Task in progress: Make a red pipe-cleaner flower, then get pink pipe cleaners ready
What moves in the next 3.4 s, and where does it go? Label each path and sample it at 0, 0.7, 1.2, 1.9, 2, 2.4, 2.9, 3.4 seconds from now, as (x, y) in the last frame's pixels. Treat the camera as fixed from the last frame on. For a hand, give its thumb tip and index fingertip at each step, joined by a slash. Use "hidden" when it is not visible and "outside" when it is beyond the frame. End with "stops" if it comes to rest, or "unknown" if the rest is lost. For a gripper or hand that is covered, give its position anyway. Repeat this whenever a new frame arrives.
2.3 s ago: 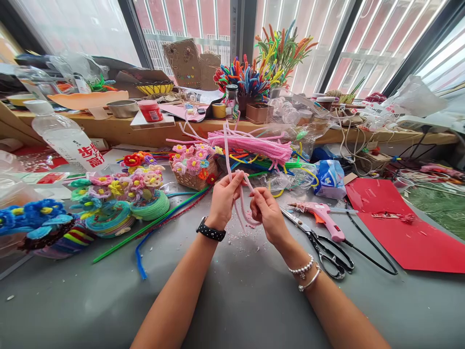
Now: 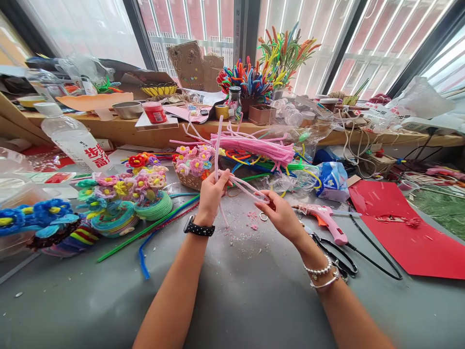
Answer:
long pink pipe cleaner: (217, 173) (225, 176) (210, 167) (206, 161) (205, 162) (203, 160) (206, 161) (207, 160)
folded pink pipe cleaner: (247, 188) (256, 187) (244, 185) (235, 170) stops
left hand: (232, 171)/(232, 179) (239, 183)/(239, 180) (227, 174)/(226, 172) (220, 170)/(219, 168) stops
right hand: (256, 205)/(255, 197) (278, 194)/(274, 197) (259, 225)/(255, 209) (254, 224)/(249, 222) (254, 223)/(249, 223) (251, 219)/(250, 217) (252, 218)/(247, 220) (347, 170)/(347, 170)

